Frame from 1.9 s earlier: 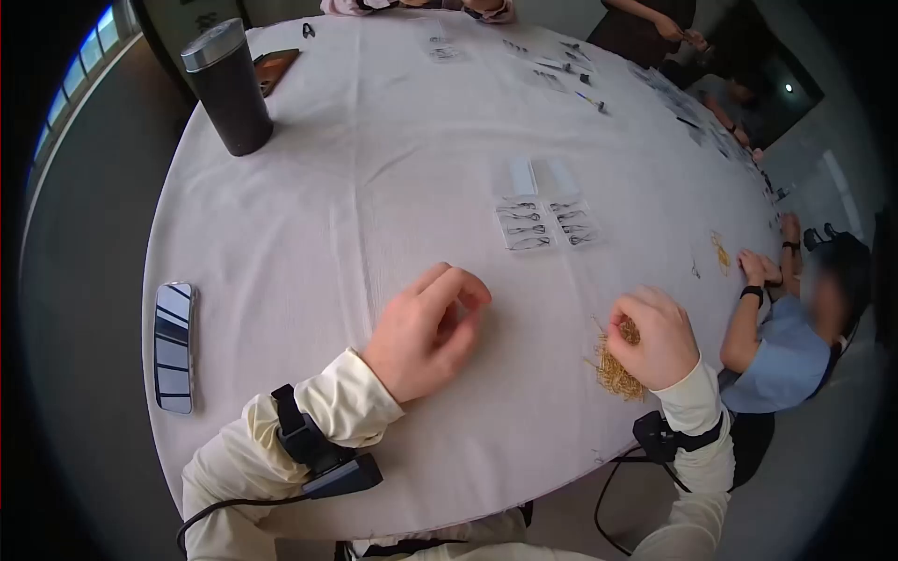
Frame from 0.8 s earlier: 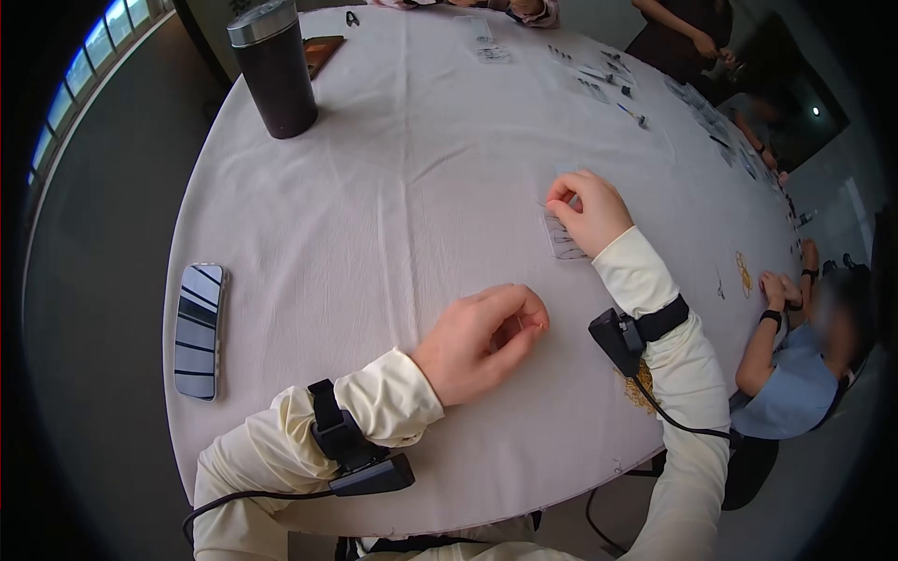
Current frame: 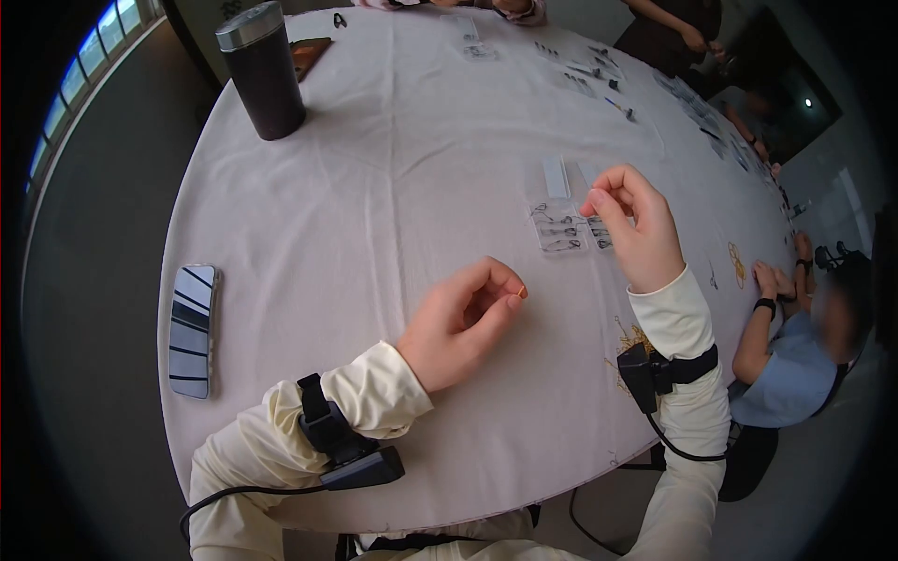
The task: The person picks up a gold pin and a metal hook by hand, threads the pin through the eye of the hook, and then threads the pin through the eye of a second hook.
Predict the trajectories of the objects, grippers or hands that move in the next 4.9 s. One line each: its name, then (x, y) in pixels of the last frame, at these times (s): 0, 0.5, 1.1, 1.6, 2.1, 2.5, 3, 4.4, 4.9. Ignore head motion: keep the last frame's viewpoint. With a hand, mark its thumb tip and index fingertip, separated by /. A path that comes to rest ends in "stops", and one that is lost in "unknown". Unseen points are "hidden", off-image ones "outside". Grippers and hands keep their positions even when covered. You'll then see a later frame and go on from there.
small gold pin: (523, 293) (508, 289) (509, 301) (505, 303) (506, 307) (510, 309) stops
dark metal hook with cord loop: (579, 220) (527, 352) (527, 352) (527, 352) (530, 357) (532, 340) (533, 316) hidden (528, 329)
left hand: (515, 302)/(517, 303) (504, 294)/(504, 294) (509, 307)/(511, 308) (506, 310)/(505, 312) (506, 314)/(507, 316) (507, 319)/(511, 315) (511, 328)/(513, 321) (504, 318)/(506, 316) (508, 319)/(510, 318)
right hand: (593, 194)/(591, 198) (572, 309)/(570, 299) (533, 347)/(534, 341) (549, 365)/(547, 349) (544, 367)/(546, 350) (516, 348)/(520, 343) (544, 325)/(549, 322) (519, 343)/(521, 334) (541, 320)/(546, 317)

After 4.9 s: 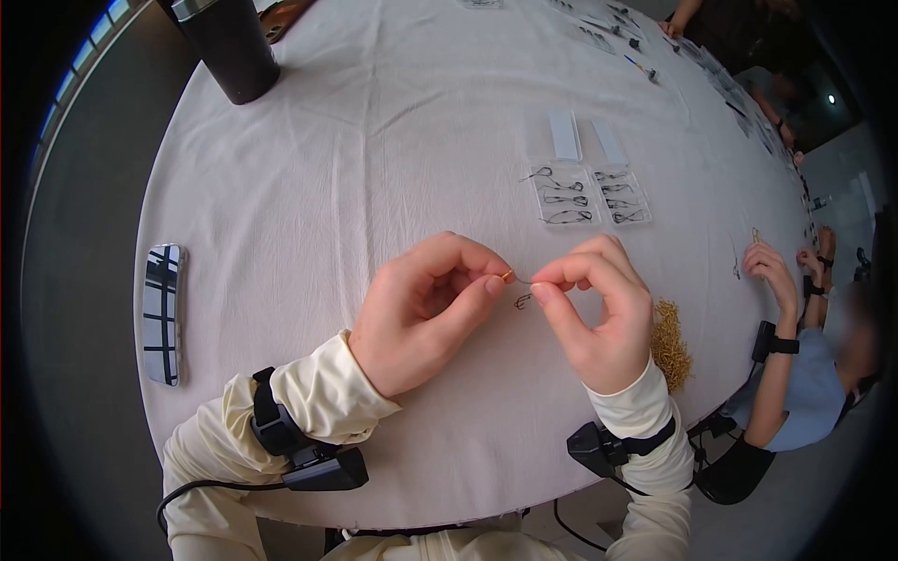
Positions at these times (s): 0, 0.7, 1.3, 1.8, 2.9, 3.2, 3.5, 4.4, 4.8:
dark metal hook with cord loop: (523, 296) (515, 301) (507, 305) hidden hidden hidden (498, 292) (505, 301) (501, 304)
left hand: (497, 281)/(501, 280) (491, 311)/(493, 305) (493, 301)/(501, 290) (500, 294)/(496, 293) (500, 316)/(498, 305) (504, 296)/(501, 295) (468, 253)/(483, 262) (477, 261)/(485, 271) (467, 255)/(483, 258)
right hand: (541, 286)/(547, 281) (522, 297)/(529, 293) (523, 294)/(529, 290) (524, 297)/(532, 290) (523, 298)/(533, 297) (528, 285)/(538, 284) (521, 301)/(506, 284) (513, 307)/(508, 287) (510, 307)/(493, 291)

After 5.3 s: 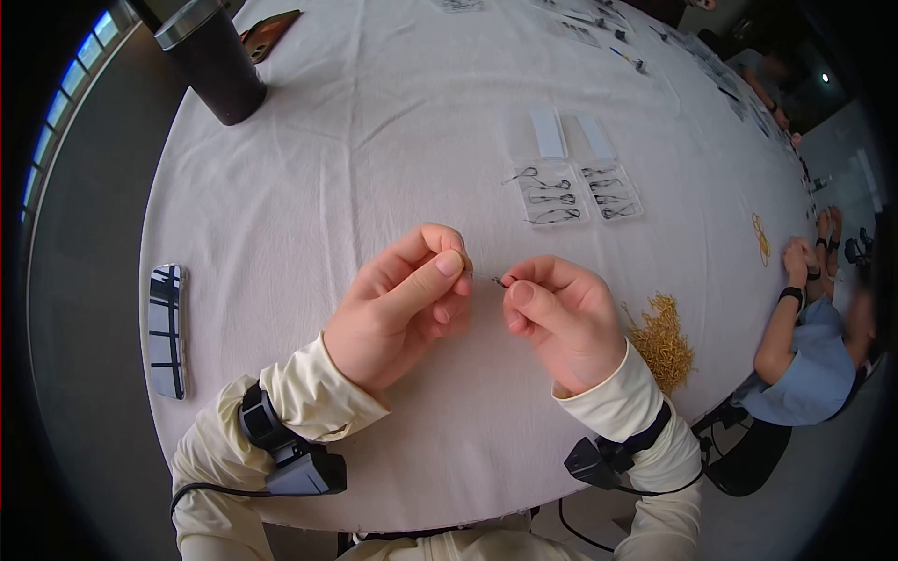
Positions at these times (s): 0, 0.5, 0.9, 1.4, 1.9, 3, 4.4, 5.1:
dark metal hook with cord loop: (500, 282) (489, 286) (493, 281) (488, 282) (479, 272) (498, 323) (494, 358) (505, 303)
left hand: (448, 248)/(457, 256) (478, 289)/(470, 290) (479, 301)/(468, 302) (478, 296)/(472, 292) (473, 291)/(470, 287) (483, 322)/(484, 319) (483, 348)/(489, 360) (474, 287)/(472, 295)
right hand: (515, 289)/(499, 281) (505, 286)/(496, 283) (506, 283)/(504, 279) (499, 296)/(506, 287) (498, 301)/(495, 282) (510, 316)/(507, 302) (497, 348)/(497, 333) (518, 297)/(525, 296)

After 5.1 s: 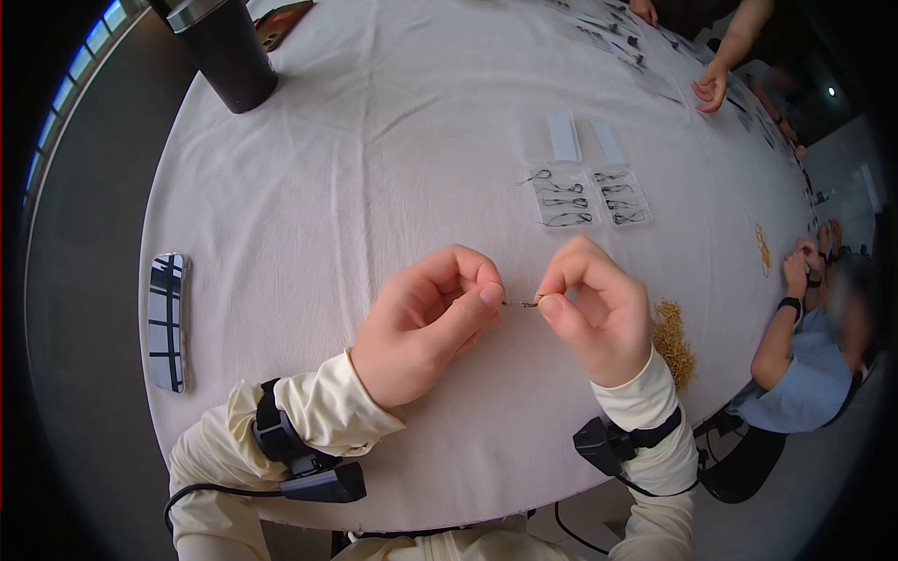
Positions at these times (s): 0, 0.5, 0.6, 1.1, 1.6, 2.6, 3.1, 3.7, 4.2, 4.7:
dark metal hook with cord loop: (526, 304) (516, 303) (516, 302) (511, 297) (521, 292) (515, 302) (518, 288) (514, 288) (527, 321) (526, 342)
left hand: (497, 287)/(494, 295) (507, 299)/(501, 304) (506, 301)/(500, 305) (490, 311)/(486, 304) (502, 301)/(500, 299) (493, 309)/(494, 304) (489, 306)/(495, 294) (499, 306)/(497, 304) (514, 327)/(510, 330) (518, 341)/(520, 349)
right hand: (539, 298)/(545, 298) (528, 300)/(539, 300) (531, 302)/(547, 301) (519, 304)/(544, 308) (529, 298)/(549, 303) (522, 303)/(546, 305) (523, 303)/(549, 306) (518, 303)/(532, 309) (545, 302)/(534, 289) (530, 329)/(532, 323)

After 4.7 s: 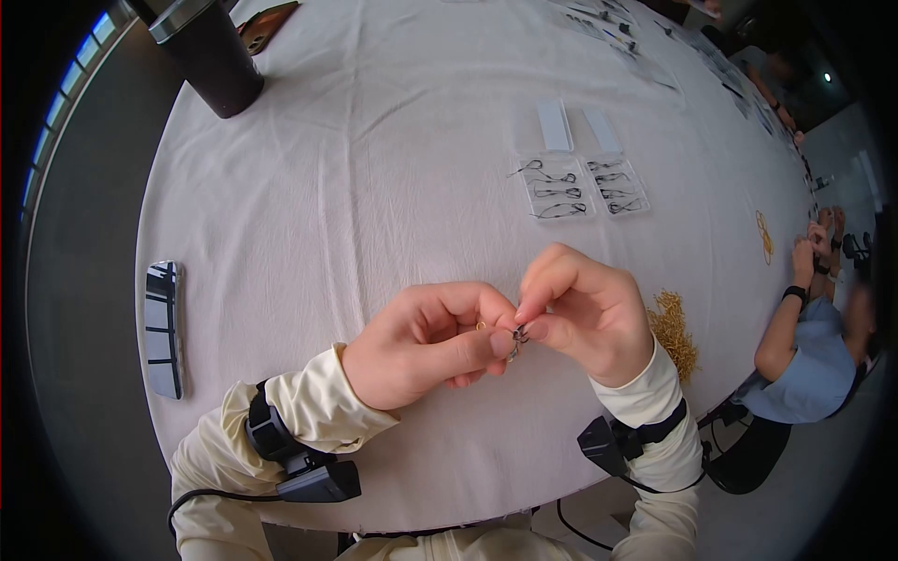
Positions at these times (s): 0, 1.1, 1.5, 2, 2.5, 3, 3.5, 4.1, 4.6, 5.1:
small gold pin: (481, 324) hidden hidden (516, 309) (496, 286) (508, 295) (520, 330) (504, 294) stops
dark metal hook with cord loop: (518, 338) (516, 312) (531, 292) (558, 278) (533, 289) (514, 312) (511, 360) (510, 319) (507, 316) (500, 311)
dark metal hook with cord loop: (530, 165) (530, 165) (530, 165) (530, 165) (530, 165) (530, 165) (530, 165) (531, 161) (536, 308) (526, 309)
left hand: (509, 337)/(512, 346) (499, 328)/(490, 328) (497, 303)/(495, 301) (490, 310)/(497, 304) (473, 288)/(479, 284) (483, 301)/(492, 295) (496, 324)/(506, 327) (479, 299)/(485, 296) (484, 296)/(487, 290) (477, 296)/(480, 293)
right hand: (523, 325)/(524, 319) (551, 310)/(552, 310) (560, 296)/(566, 300) (584, 283)/(594, 285) (557, 304)/(572, 296) (522, 305)/(530, 299) (532, 347)/(531, 339) (522, 164)/(522, 152) (544, 287)/(534, 276) (535, 311)/(543, 305)

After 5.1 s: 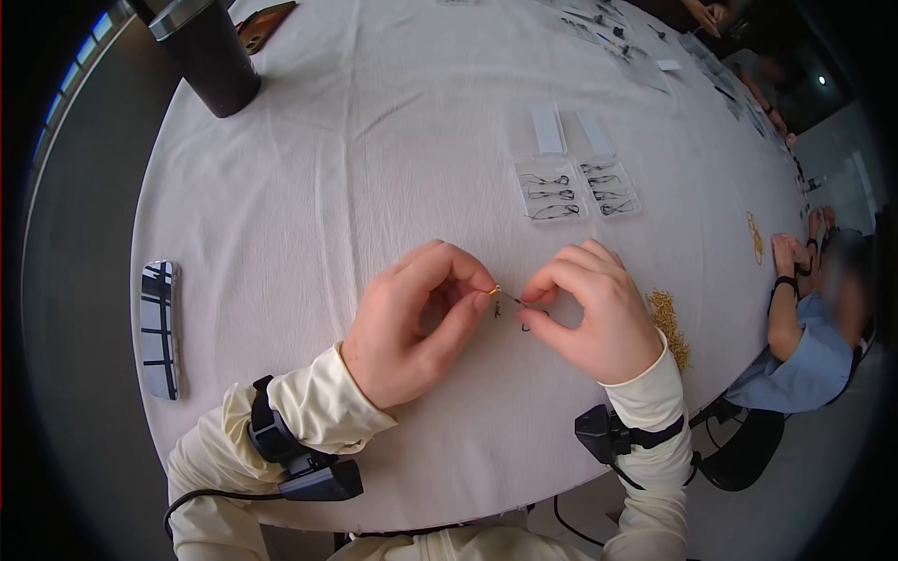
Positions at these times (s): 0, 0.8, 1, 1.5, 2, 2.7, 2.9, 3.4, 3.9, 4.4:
left hand: (474, 296)/(477, 292) (473, 301)/(476, 298) (474, 301)/(477, 298) (474, 301)/(477, 298) (470, 303)/(475, 297) (474, 307)/(480, 299) (476, 310)/(482, 304) (478, 317)/(490, 310) (481, 319)/(481, 316) (484, 319)/(481, 317)
right hand: (530, 310)/(538, 304) (535, 335)/(554, 327) (548, 325)/(565, 322) (524, 301)/(530, 290) (546, 301)/(555, 300) (535, 309)/(545, 311) (532, 307)/(544, 308) (519, 307)/(531, 306) (513, 316)/(520, 307) (515, 301)/(528, 296)

